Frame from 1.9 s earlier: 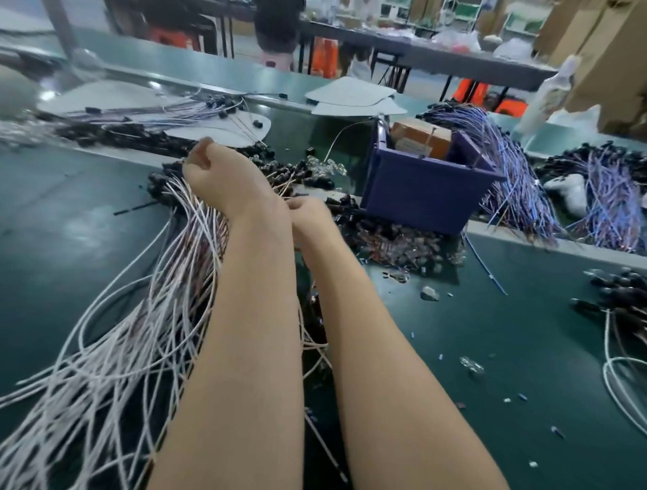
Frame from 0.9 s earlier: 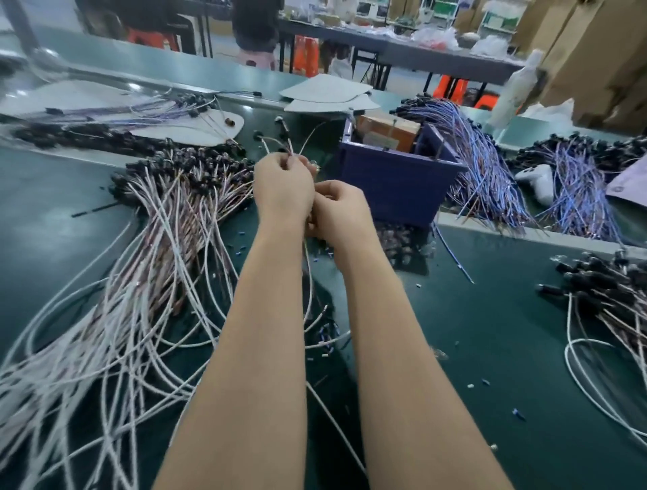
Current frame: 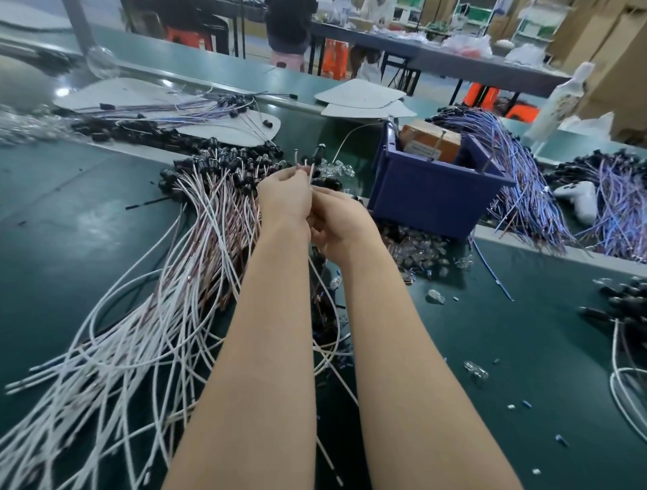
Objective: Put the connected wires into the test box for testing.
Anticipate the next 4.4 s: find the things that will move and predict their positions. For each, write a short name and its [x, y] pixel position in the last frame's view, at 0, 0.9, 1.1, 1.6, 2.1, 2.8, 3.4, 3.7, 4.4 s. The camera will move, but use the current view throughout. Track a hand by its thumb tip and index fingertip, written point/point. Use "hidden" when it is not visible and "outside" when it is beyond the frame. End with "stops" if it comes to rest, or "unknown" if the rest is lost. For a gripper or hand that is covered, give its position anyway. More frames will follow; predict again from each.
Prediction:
white and brown wire pair with black bulb sockets: [309, 187] [509, 177] [516, 187] [542, 223] [555, 214] [586, 229] [596, 239] [598, 237] [600, 246]
left hand: [300, 179]/[313, 170] [489, 171]/[490, 190] [506, 181]/[512, 194] [445, 205]/[446, 211] [459, 222]/[450, 236] [474, 218]/[475, 231] [472, 203]/[465, 199] [475, 217]/[470, 221] [447, 224]/[453, 233]
right hand: [299, 191]/[293, 188] [554, 166]/[541, 172] [527, 180]/[518, 184] [550, 215]/[553, 212] [497, 205]/[507, 211] [479, 203]/[487, 208] [499, 201]/[505, 208] [496, 199]/[505, 205] [506, 212]/[512, 218]

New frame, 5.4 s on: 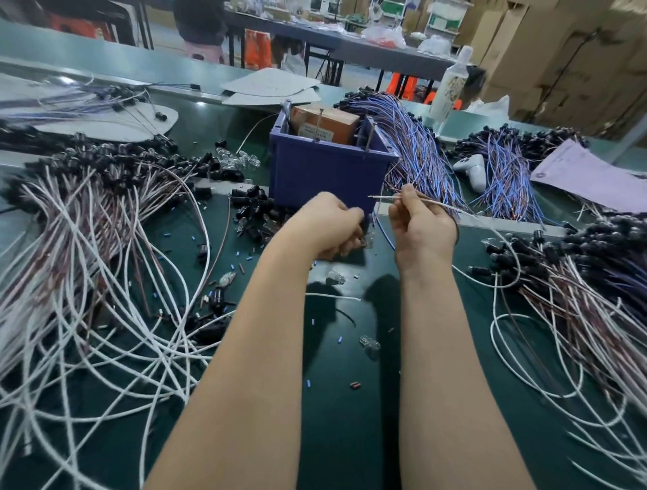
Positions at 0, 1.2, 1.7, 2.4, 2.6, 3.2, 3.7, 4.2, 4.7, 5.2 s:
white and brown wire pair with black bulb sockets: [469, 213] [463, 213] [462, 209] [419, 236] [344, 188] [365, 251] [367, 268] [370, 254] [371, 254] [342, 247]
left hand: [356, 214]/[359, 238] [335, 197]/[338, 215] [346, 195]/[347, 208] [355, 168]/[369, 173] [317, 161]/[333, 174] [336, 163]/[341, 172] [335, 165]/[333, 179] [295, 165]/[311, 173] [307, 169]/[319, 175] [306, 168]/[318, 173]
right hand: [400, 187]/[403, 191] [372, 191]/[374, 197] [363, 199]/[368, 203] [354, 175]/[346, 176] [325, 189]/[319, 213] [331, 177]/[322, 197] [333, 187]/[328, 190] [387, 183]/[378, 165] [394, 183]/[399, 169] [366, 228]/[358, 232]

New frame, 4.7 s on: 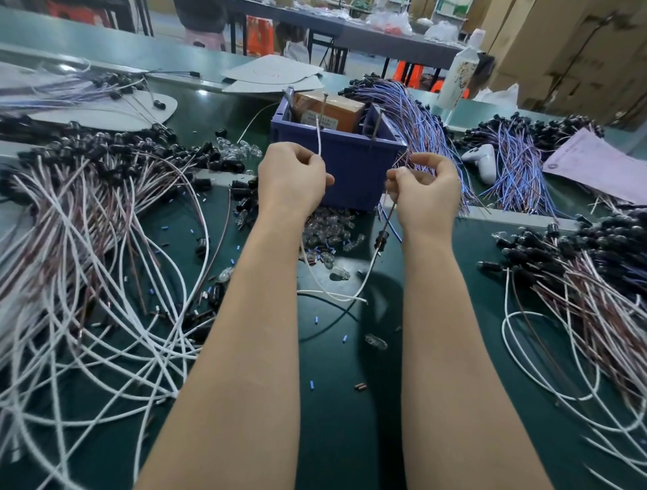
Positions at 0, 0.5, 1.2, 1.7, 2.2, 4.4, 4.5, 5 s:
white and brown wire pair with black bulb sockets: [378, 248] [349, 241] [336, 242] [338, 239] [338, 239] hidden hidden hidden
left hand: [312, 159]/[325, 165] [311, 158]/[324, 163] [314, 159]/[327, 166] [319, 157]/[330, 165] [320, 159]/[330, 163] [364, 116]/[384, 113] [303, 107]/[319, 104] [137, 141]/[131, 125]
right hand: [403, 173]/[409, 159] [373, 221]/[364, 225] [380, 170]/[377, 171] [376, 164]/[374, 155] [380, 174]/[374, 156] [318, 246]/[307, 245] [275, 235]/[270, 220] [210, 213]/[211, 216]

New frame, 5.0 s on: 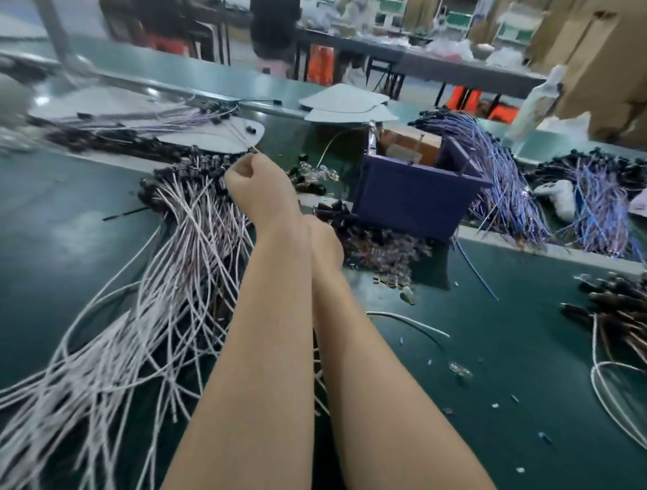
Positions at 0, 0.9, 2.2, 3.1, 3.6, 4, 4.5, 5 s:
white and brown wire pair with black bulb sockets: hidden [459, 158] [393, 173] [452, 228] [426, 244] [420, 236] [425, 264] [422, 274]
left hand: [262, 169]/[261, 156] [412, 83]/[443, 95] [415, 171]/[435, 182] [465, 207]/[460, 234] [424, 233]/[426, 259] [406, 207]/[418, 226] [443, 201]/[456, 220] [451, 218]/[460, 235]
right hand: [300, 231]/[297, 233] [472, 223]/[461, 231] [465, 185]/[456, 191] [458, 208]/[457, 213] [436, 247]/[434, 249] [428, 232]/[425, 242] [439, 221]/[426, 225] [454, 218]/[452, 215]

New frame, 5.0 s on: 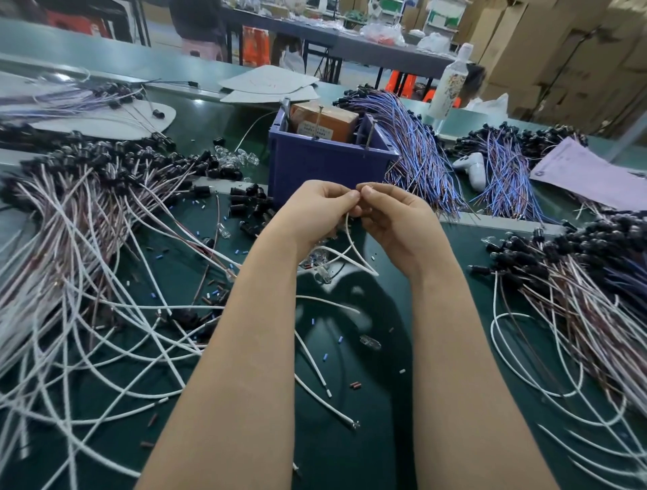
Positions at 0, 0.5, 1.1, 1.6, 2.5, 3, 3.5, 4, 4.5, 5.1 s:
white and brown wire pair with black bulb sockets: [334, 252] [333, 251] [331, 250] [326, 253] [325, 258] [324, 258] [336, 262] [329, 263] [321, 243] [321, 240]
left hand: [356, 192]/[365, 209] [353, 190]/[363, 207] [346, 192]/[356, 213] [359, 197]/[369, 212] [359, 198]/[366, 211] [365, 202]/[369, 215] [340, 189]/[346, 204] [327, 153]/[343, 177] [316, 175]/[325, 181] [313, 167]/[322, 172]
right hand: [359, 192]/[356, 189] [375, 190]/[378, 187] [384, 184]/[365, 189] [384, 183]/[379, 181] [377, 176]/[371, 175] [379, 185]/[380, 185] [344, 191]/[335, 210] [319, 191]/[307, 191] [366, 168]/[346, 172] [367, 190]/[369, 160]

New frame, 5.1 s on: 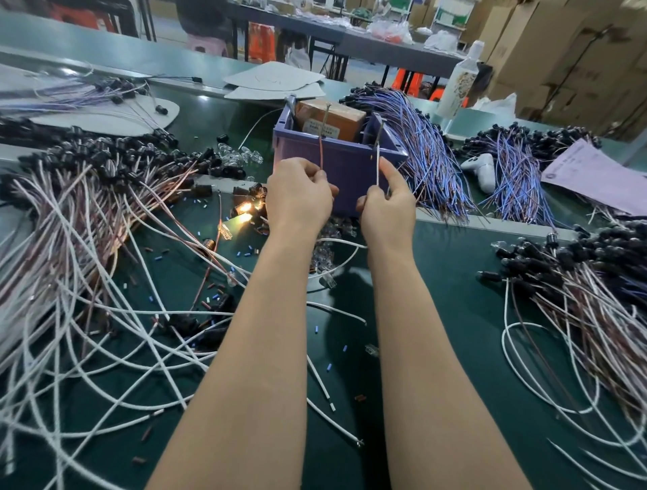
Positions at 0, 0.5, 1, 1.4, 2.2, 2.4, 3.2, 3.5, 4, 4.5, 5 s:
white and brown wire pair with black bulb sockets: [326, 243] [326, 245] [311, 267] [283, 271] outside [629, 347] hidden hidden hidden hidden hidden
white and brown wire pair with black bulb sockets: hidden hidden hidden hidden hidden hidden hidden hidden [314, 113] [456, 212] [384, 153]
left hand: [319, 167]/[328, 173] [323, 171]/[329, 173] [266, 150]/[278, 140] [274, 209]/[263, 227] [631, 195]/[643, 204] [599, 311]/[585, 317] [227, 136]/[230, 129] [96, 159]/[87, 149] [265, 60]/[279, 119] [402, 176]/[413, 193] [392, 148]/[399, 173]
right hand: [374, 192]/[377, 160] [380, 188]/[378, 167] [285, 225]/[291, 234] [289, 234]/[294, 223] outside outside [258, 200]/[251, 202] [173, 220]/[175, 228] [380, 40]/[370, 38] [513, 221]/[517, 235] [465, 173]/[475, 146]

